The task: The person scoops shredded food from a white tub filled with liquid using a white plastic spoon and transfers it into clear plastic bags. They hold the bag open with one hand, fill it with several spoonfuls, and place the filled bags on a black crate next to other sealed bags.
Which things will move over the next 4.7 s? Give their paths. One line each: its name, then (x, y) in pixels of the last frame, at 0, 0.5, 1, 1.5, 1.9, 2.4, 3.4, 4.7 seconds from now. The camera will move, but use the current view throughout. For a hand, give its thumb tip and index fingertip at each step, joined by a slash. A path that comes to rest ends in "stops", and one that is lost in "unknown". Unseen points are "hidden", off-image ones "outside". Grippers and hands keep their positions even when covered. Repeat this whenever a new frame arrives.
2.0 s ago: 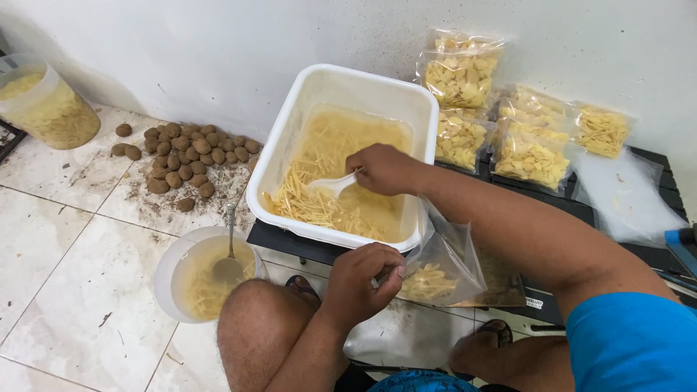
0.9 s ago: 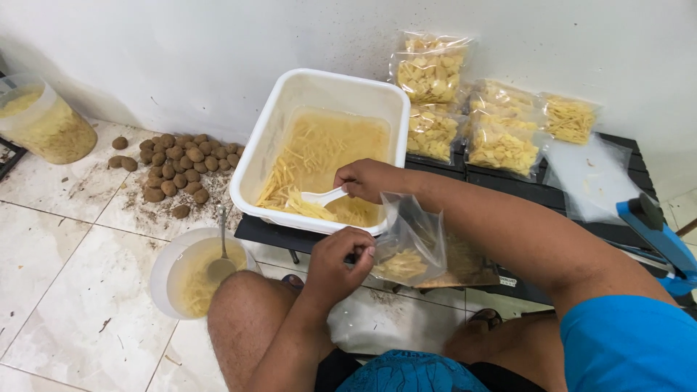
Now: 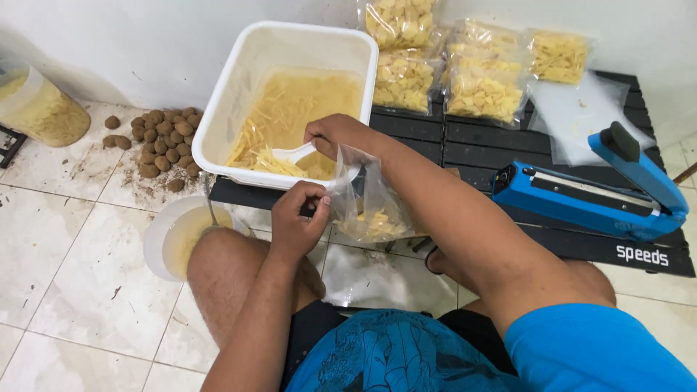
white plastic spoon: (292, 155) (293, 155) (294, 158) (289, 146) (292, 132) (307, 91) (355, 69) (388, 71)
clear plastic bag with a few potato shreds: (368, 204) (368, 204) (370, 205) (367, 206) (367, 205) (375, 204) (385, 189) (434, 180)
left hand: (324, 196)/(324, 197) (327, 196)/(326, 198) (327, 199)/(328, 201) (326, 199)/(327, 201) (325, 199)/(326, 202) (338, 197)/(339, 198) (346, 182)/(345, 183) (416, 154)/(419, 157)
right hand: (313, 141)/(308, 146) (316, 143)/(310, 147) (316, 147)/(314, 151) (315, 136)/(309, 141) (316, 126)/(310, 130) (338, 86)/(327, 90) (391, 63)/(379, 77) (424, 70)/(412, 77)

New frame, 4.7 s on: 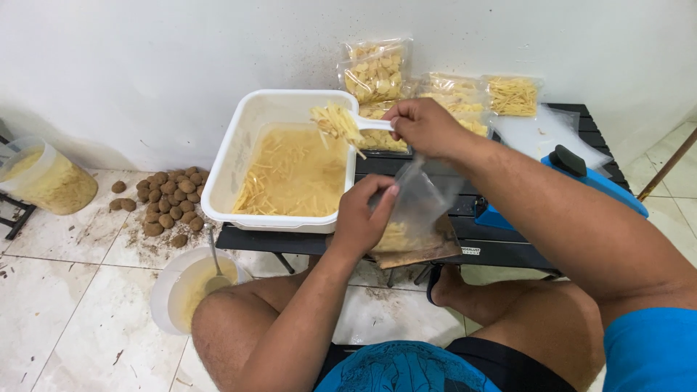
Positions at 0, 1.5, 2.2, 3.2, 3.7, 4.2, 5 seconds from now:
white plastic spoon: (365, 123) (393, 151) (399, 159) (380, 170) (389, 187) (381, 173) (321, 125)
clear plastic bag with a few potato shreds: (414, 207) (381, 215) (380, 217) (378, 215) (378, 212) (377, 214) (364, 203)
left hand: (396, 187)/(399, 189) (342, 196)/(347, 194) (338, 194)/(343, 192) (337, 196)/(342, 194) (338, 196)/(344, 194) (336, 205)/(338, 204) (339, 210)/(334, 212)
right hand: (394, 119)/(385, 126) (427, 151)/(412, 152) (433, 151)/(424, 150) (416, 160)/(418, 160) (414, 167)/(415, 166) (409, 154)/(421, 154) (347, 114)/(342, 118)

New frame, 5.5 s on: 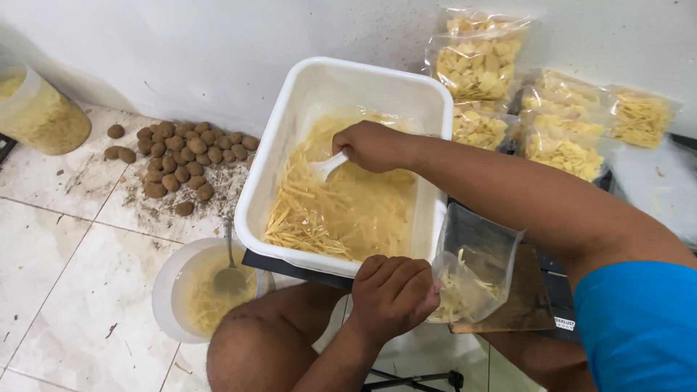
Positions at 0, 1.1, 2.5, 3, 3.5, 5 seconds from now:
white plastic spoon: (329, 166) (338, 184) (358, 158) (328, 204) (329, 193) (355, 222)
clear plastic bag with a few potato shreds: (473, 267) (473, 277) (470, 275) (473, 282) (475, 284) (468, 316)
left hand: (435, 278)/(425, 280) (438, 284)/(432, 277) (440, 283)/(432, 275) (437, 281)/(431, 274) (438, 284)/(428, 277) (436, 294)/(430, 286)
right hand: (346, 148)/(339, 158) (371, 167)/(360, 167) (383, 146)/(375, 150) (342, 195)/(336, 200) (349, 182)/(338, 187) (372, 210)/(360, 212)

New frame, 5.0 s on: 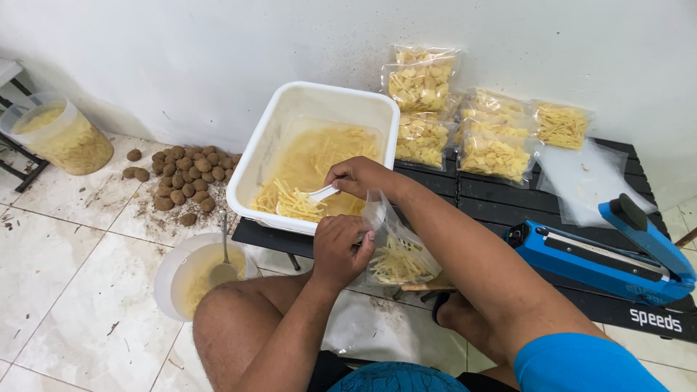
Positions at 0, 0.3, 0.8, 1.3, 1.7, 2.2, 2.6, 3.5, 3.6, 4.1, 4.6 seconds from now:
white plastic spoon: (321, 194) (318, 182) (316, 166) (323, 155) (366, 134) (367, 136) (401, 134) (448, 192) (447, 203) (413, 245) (487, 229)
clear plastic bag with a few potato shreds: (399, 248) (398, 251) (404, 249) (413, 247) (431, 231) (410, 231) (409, 230) (409, 238) (409, 238) (414, 239) (460, 235)
left hand: (373, 231)/(371, 228) (374, 231)/(370, 229) (377, 231)/(374, 229) (380, 228)/(380, 230) (401, 214)/(402, 214) (377, 220)/(378, 223) (374, 218)/(375, 225) (371, 218)/(371, 224) (371, 217)/(372, 225) (388, 228)/(389, 229) (425, 229)/(426, 229)
right hand: (334, 184)/(326, 187) (335, 173)/(328, 176) (343, 158)/(336, 163) (353, 152)/(343, 153) (398, 126)/(389, 132) (399, 130)/(389, 136) (439, 131)/(426, 138) (494, 187)/(477, 188) (481, 194)/(468, 193) (441, 227)/(437, 224) (535, 214)/(522, 221)

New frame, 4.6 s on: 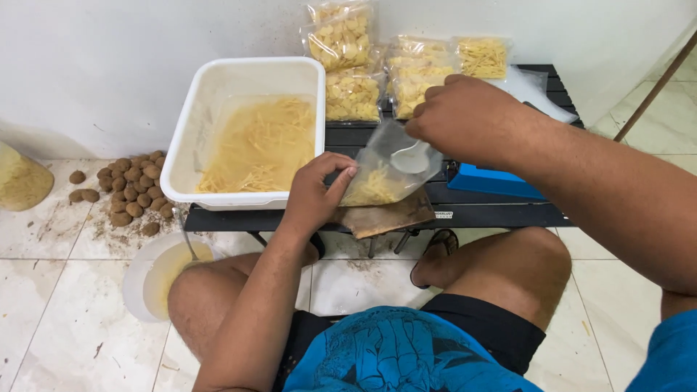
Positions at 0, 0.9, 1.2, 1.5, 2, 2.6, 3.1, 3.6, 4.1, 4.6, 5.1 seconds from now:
white plastic spoon: (412, 158) (373, 163) (373, 188) (374, 167) (371, 181) (372, 183) (369, 166) (356, 142) (300, 84) (273, 121) (247, 168)
clear plastic bag with a few potato shreds: (388, 169) (362, 164) (360, 169) (360, 159) (358, 174) (353, 172) (353, 165) (364, 155) (366, 153) (362, 155) (356, 160)
left hand: (354, 170)/(357, 171) (332, 165)/(336, 167) (335, 164)/(336, 166) (334, 164)/(334, 170) (325, 159)/(333, 162) (328, 169)/(332, 171) (329, 166)/(331, 167) (326, 173)/(327, 175) (326, 177)/(326, 180) (329, 174)/(328, 175) (323, 173)/(322, 176)
right hand: (449, 133)/(439, 143) (385, 145)/(387, 146) (369, 169)/(383, 167) (393, 149)/(384, 152) (379, 157)/(394, 163) (369, 172)/(381, 169) (373, 147)/(385, 146) (378, 120)/(386, 124) (325, 72)/(318, 74) (283, 106)/(286, 115) (265, 142)/(261, 149)

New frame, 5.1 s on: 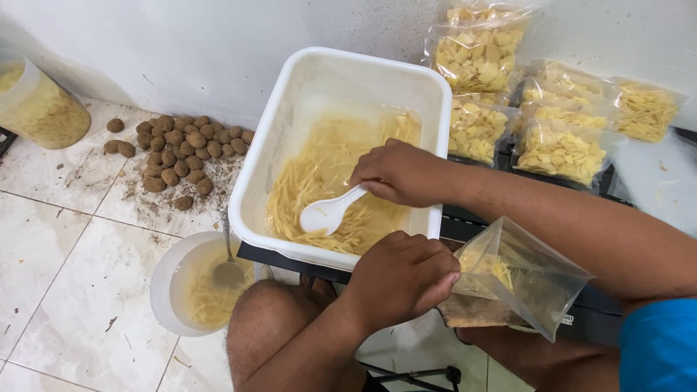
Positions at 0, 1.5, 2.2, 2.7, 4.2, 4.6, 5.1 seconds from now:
white plastic spoon: (331, 211) (323, 193) (341, 164) (339, 211) (327, 175) (340, 161) (337, 176)
clear plastic bag with a few potato shreds: (514, 275) (505, 278) (516, 281) (508, 282) (499, 279) stops
right hand: (362, 185)/(352, 189) (335, 182)/(330, 187) (371, 147)/(364, 151) (362, 192)/(359, 201) (357, 160)/(347, 168) (376, 148)/(365, 157) (367, 157)/(361, 162)

